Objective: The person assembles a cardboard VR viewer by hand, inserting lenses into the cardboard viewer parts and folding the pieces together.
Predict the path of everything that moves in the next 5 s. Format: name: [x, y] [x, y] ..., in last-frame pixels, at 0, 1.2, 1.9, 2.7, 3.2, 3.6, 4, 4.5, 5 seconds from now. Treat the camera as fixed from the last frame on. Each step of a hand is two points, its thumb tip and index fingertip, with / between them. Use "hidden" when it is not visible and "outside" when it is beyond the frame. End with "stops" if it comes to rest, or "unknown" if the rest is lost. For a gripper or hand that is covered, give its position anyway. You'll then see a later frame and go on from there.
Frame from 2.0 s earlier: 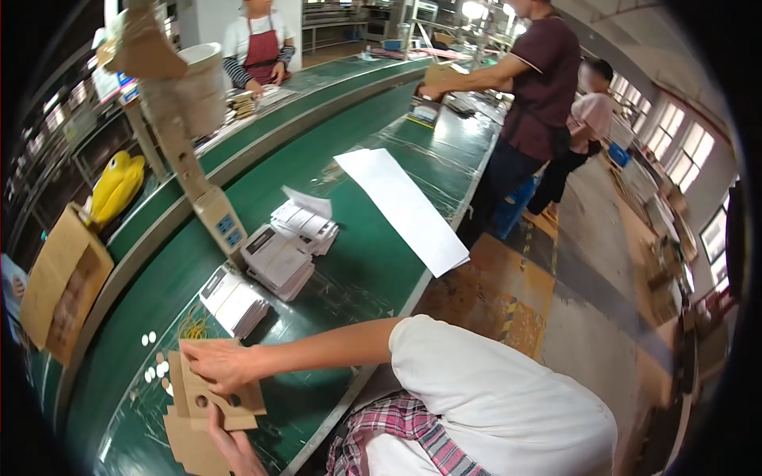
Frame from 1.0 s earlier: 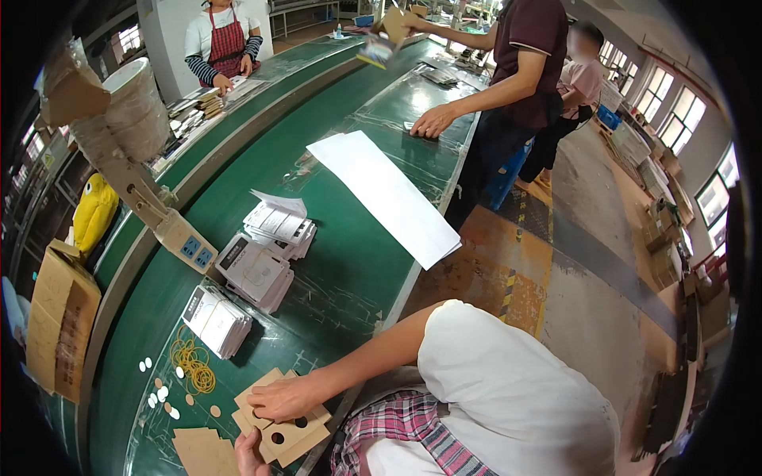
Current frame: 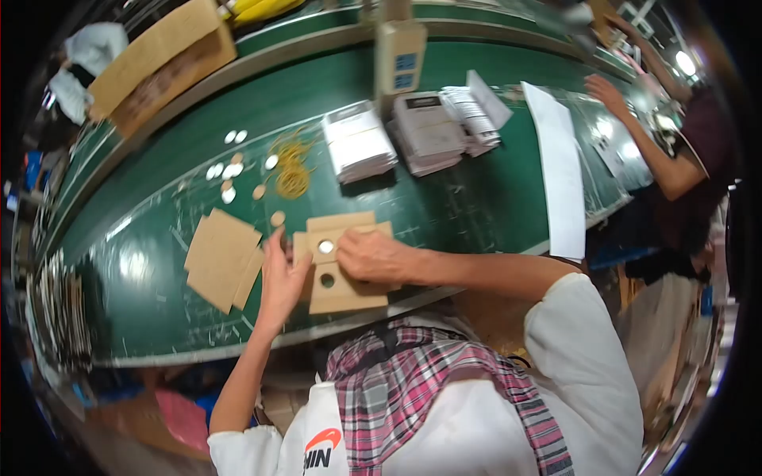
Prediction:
left hand: [306, 255]/[294, 236] [335, 264]/[334, 258] [331, 261]/[327, 252] [329, 254]/[325, 248] [333, 250]/[332, 243] [333, 260]/[331, 252] [334, 264]/[334, 261] [345, 291]/[343, 276] [312, 267]/[288, 243]
right hand: [353, 264]/[351, 253] [363, 260]/[361, 250] [369, 249]/[365, 244] [371, 256]/[362, 248] [364, 251]/[367, 245] [365, 249]/[366, 244] [366, 257]/[365, 254] [382, 284]/[367, 266] [389, 277]/[377, 265]

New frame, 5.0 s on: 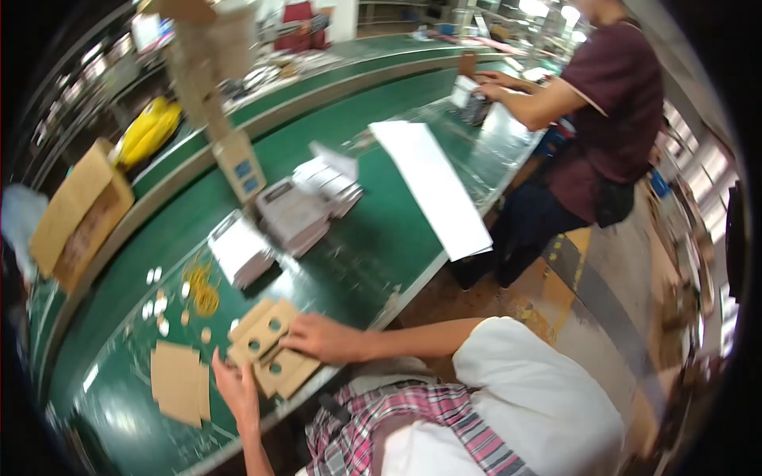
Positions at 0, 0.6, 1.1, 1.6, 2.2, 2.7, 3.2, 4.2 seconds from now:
brown cardboard insert with four round holes: [273, 349] [285, 294] [317, 227] [407, 145] [447, 146] [420, 156] [339, 276] [335, 327]
left hand: [244, 365]/[219, 351] [238, 301]/[231, 298] [274, 222]/[268, 236] [369, 129]/[355, 143] [423, 136]/[413, 141] [390, 143]/[389, 152] [297, 276]/[303, 274] [294, 333]/[299, 325]
right hand: [301, 350]/[287, 344] [308, 268]/[296, 272] [336, 199]/[322, 213] [430, 126]/[410, 139] [471, 139]/[458, 144] [444, 152]/[431, 159] [365, 252]/[354, 252] [359, 304]/[347, 302]

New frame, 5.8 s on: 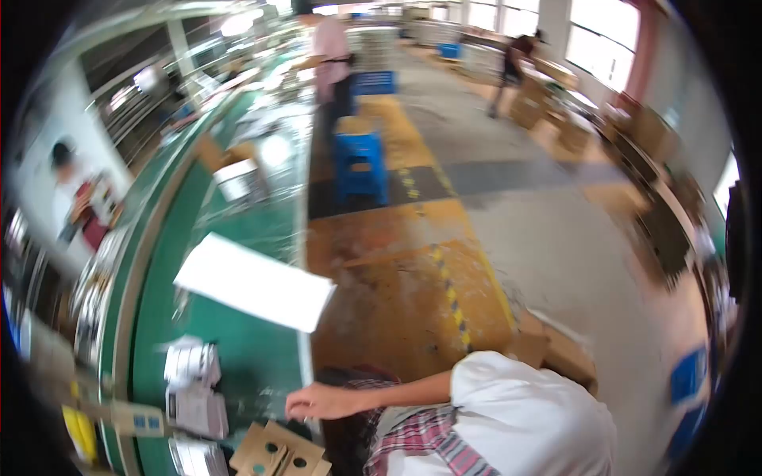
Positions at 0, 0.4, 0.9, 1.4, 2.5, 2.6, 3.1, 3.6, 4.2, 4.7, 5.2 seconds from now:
brown cardboard insert with four round holes: hidden [271, 417] [250, 354] [255, 354] [268, 376] [268, 375] [264, 372] [261, 370] [260, 365] [257, 364] [265, 379]
small open printed product box: [239, 176] [239, 176] [244, 178] [235, 192] [243, 208] [243, 208] [237, 214] [230, 196] stops

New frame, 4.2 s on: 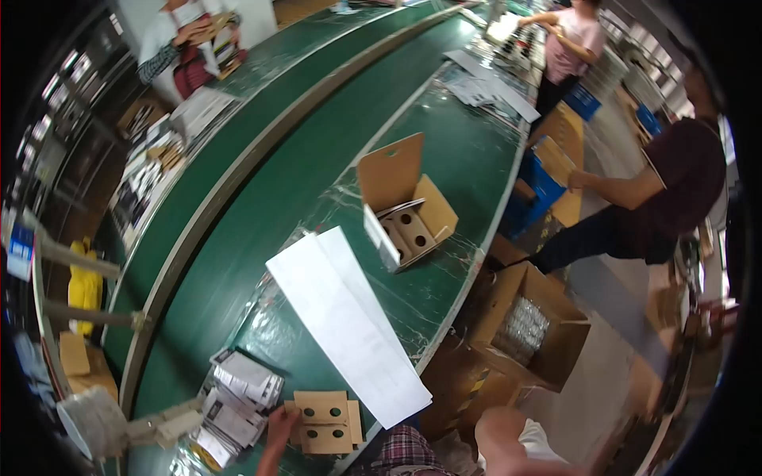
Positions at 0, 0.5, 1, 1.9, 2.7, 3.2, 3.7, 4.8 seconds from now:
brown cardboard insert with four round holes: [324, 422] [322, 422] [322, 435] [317, 462] outside outside outside outside
left hand: [298, 412]/[299, 408] [297, 412]/[299, 408] [294, 427]/[296, 421] [286, 464]/[286, 455] outside outside/[283, 473] outside/[284, 475] outside
right hand: [492, 473]/outside outside outside outside outside outside/[310, 469] [316, 473]/[310, 467] outside/[306, 468]

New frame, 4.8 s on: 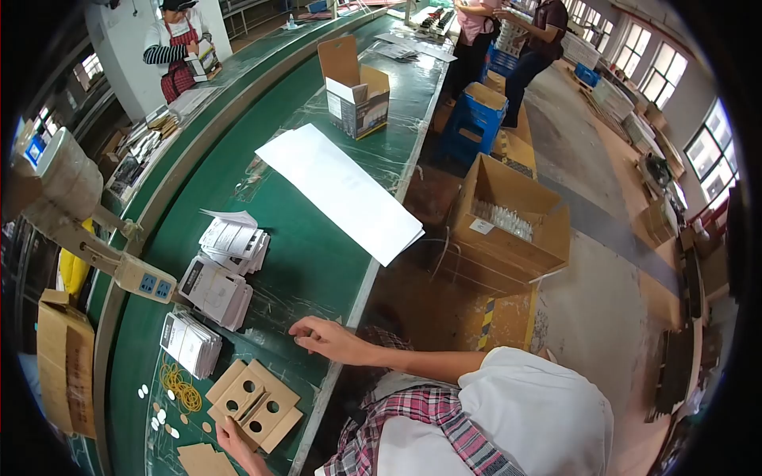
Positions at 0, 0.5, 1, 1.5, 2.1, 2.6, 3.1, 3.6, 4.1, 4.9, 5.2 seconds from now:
brown cardboard insert with four round holes: [252, 406] [250, 407] [251, 410] [247, 422] [247, 423] [249, 423] [248, 422] [250, 419] [252, 417] [248, 412] [243, 414]
left hand: [224, 417]/[226, 412] [227, 423]/[218, 417] [226, 424]/[215, 416] [220, 438]/[210, 428] [230, 437]/[211, 431] [240, 428]/[233, 421] [238, 424]/[231, 424] [244, 424]/[233, 421] [240, 419]/[232, 419] [246, 425]/[240, 424] [255, 430]/[250, 426]
right hand: [299, 342]/[296, 333] [273, 412]/[263, 414] unknown

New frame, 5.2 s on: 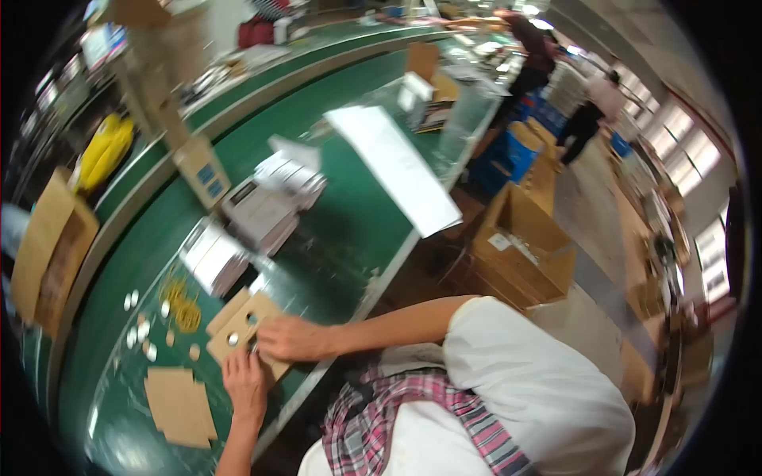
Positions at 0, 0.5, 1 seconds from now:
left hand: [256, 363]/[252, 357] [248, 363]/[243, 353] [243, 352]/[229, 341]
right hand: [274, 352]/[271, 346] [278, 333]/[264, 326] [274, 297]/[267, 294]

